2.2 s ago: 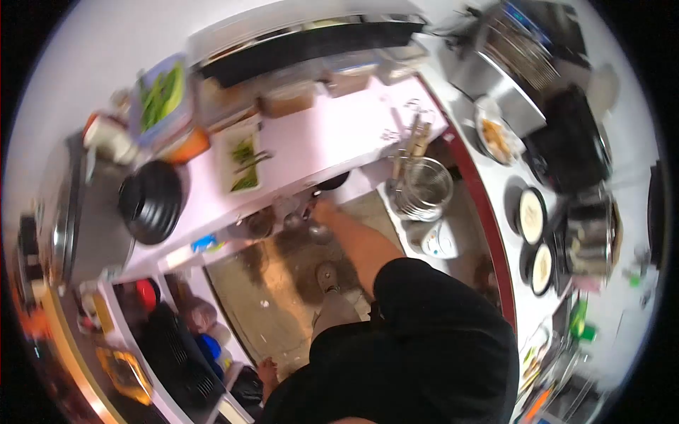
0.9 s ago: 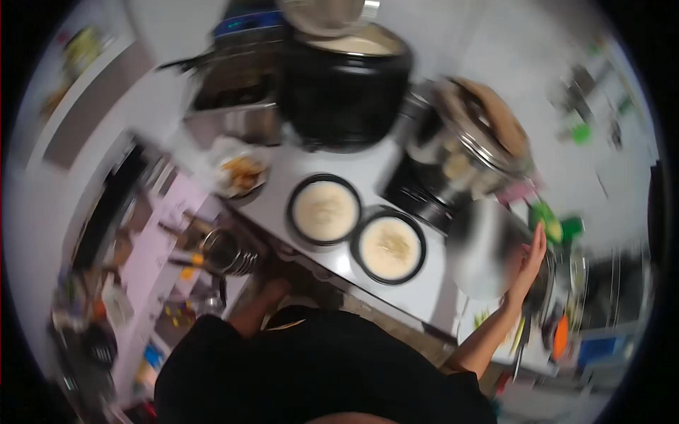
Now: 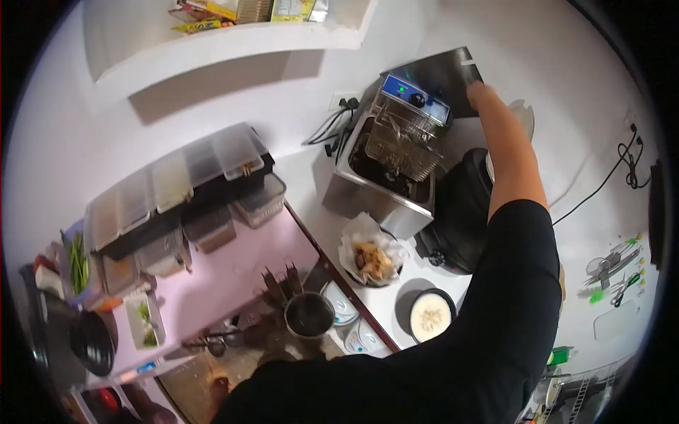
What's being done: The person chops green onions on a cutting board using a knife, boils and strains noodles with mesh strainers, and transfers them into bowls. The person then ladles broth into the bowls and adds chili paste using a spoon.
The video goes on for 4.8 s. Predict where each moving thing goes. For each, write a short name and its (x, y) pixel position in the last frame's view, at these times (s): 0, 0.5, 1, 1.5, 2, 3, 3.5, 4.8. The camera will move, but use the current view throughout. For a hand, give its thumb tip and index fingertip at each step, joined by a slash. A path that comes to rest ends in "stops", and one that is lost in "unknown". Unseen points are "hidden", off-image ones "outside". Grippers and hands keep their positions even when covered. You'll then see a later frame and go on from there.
round metal soup warmer lid: (522, 119) (525, 129) (515, 159) (511, 192) stops
small metal tongs: (150, 324) (150, 324) (150, 324) (150, 324) (150, 324) (150, 324) (150, 324) (299, 345)
left hand: (231, 378)/(229, 380) (231, 360)/(229, 363) (236, 385)/(235, 387) (240, 361)/(240, 361) (281, 278)/(279, 279) (229, 341)/(235, 340) (149, 217)/(152, 197) (112, 286)/(118, 270)
right hand: (477, 97)/(477, 97) (488, 138)/(487, 137) (538, 154)/(536, 154) (507, 188)/(510, 196) (602, 139)/(606, 136) unknown

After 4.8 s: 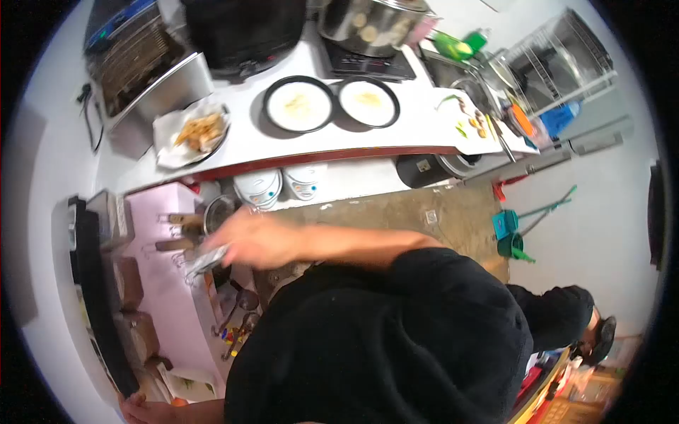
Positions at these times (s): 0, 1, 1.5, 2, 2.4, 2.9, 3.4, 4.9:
small metal tongs: (206, 261) (380, 115) (424, 87) (387, 103) (380, 94) (384, 108) (408, 59) (398, 90)
left hand: (126, 406)/(118, 393) (394, 120)/(389, 115) (367, 148)/(365, 144) (280, 179)/(278, 176) (284, 179)/(282, 175) (288, 184)/(287, 181) (288, 186)/(286, 183) (285, 179)/(283, 174)
right hand: (240, 256)/(223, 246) (481, 111)/(483, 114) (452, 95)/(444, 85) (410, 113)/(397, 99) (393, 97)/(388, 90) (401, 99)/(401, 99) (429, 54)/(427, 51) (421, 91)/(417, 84)

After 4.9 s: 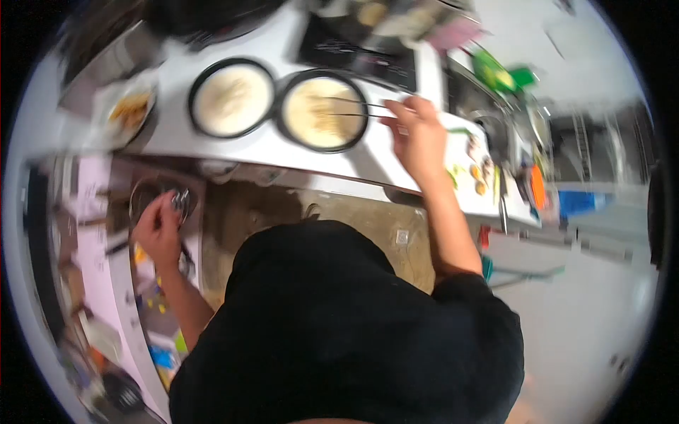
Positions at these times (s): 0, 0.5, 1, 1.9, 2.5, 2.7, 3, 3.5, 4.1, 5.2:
small metal tongs: (359, 108) (467, 173) (448, 152) hidden hidden hidden hidden hidden hidden (426, 210)
white chili paste container: hidden hidden hidden (46, 322) (46, 322) (46, 322) (46, 322) (46, 322) hidden (254, 264)
metal spoon: hidden hidden hidden (46, 322) (46, 322) (46, 322) (45, 321) hidden hidden (271, 273)
left hand: (168, 201)/(170, 193) (229, 143)/(233, 137) (248, 214)/(245, 207) unknown
right hand: (393, 120)/(390, 107) (461, 195)/(471, 189) (443, 158)/(453, 156) (86, 339)/(80, 332) (37, 310)/(35, 304) (38, 303)/(36, 295) (39, 305)/(40, 294) (41, 308)/(39, 300) unknown

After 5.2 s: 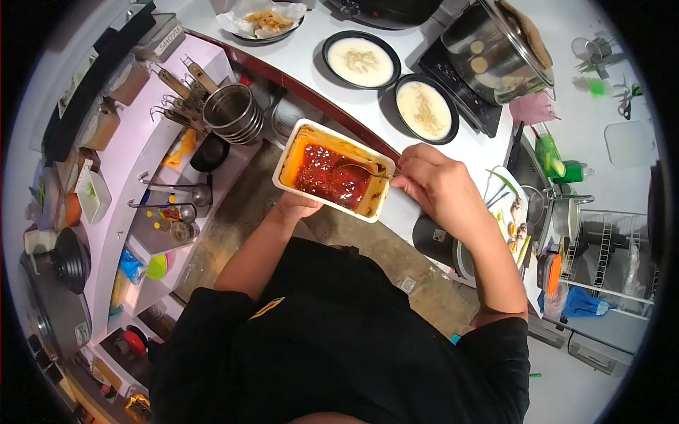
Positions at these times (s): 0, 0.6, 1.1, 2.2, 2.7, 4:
white chili paste container: (334, 171) (343, 170) (333, 149) (346, 173) (346, 174) (362, 159)
metal spoon: (363, 170) (340, 158) (349, 179) (351, 171) (346, 154) (391, 165)
left hand: (317, 194)/(334, 144) (312, 185)/(350, 146) (299, 160)/(339, 130) (320, 169)/(354, 146) (316, 171)/(355, 144) (342, 184)/(360, 138)
right hand: (402, 186)/(413, 175) (385, 186)/(377, 176) (393, 195)/(385, 185) (387, 195)/(379, 184) (382, 185)/(371, 173) (422, 194)/(426, 187)

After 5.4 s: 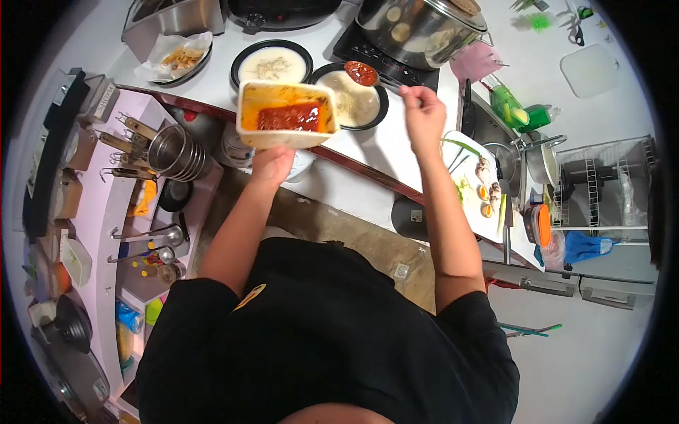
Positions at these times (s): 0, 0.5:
white chili paste container: (286, 114) (256, 144)
metal spoon: (376, 78) (359, 95)
left hand: (285, 152)/(280, 111) (251, 179)/(252, 143)
right hand: (401, 90)/(402, 94) (381, 107)/(385, 111)

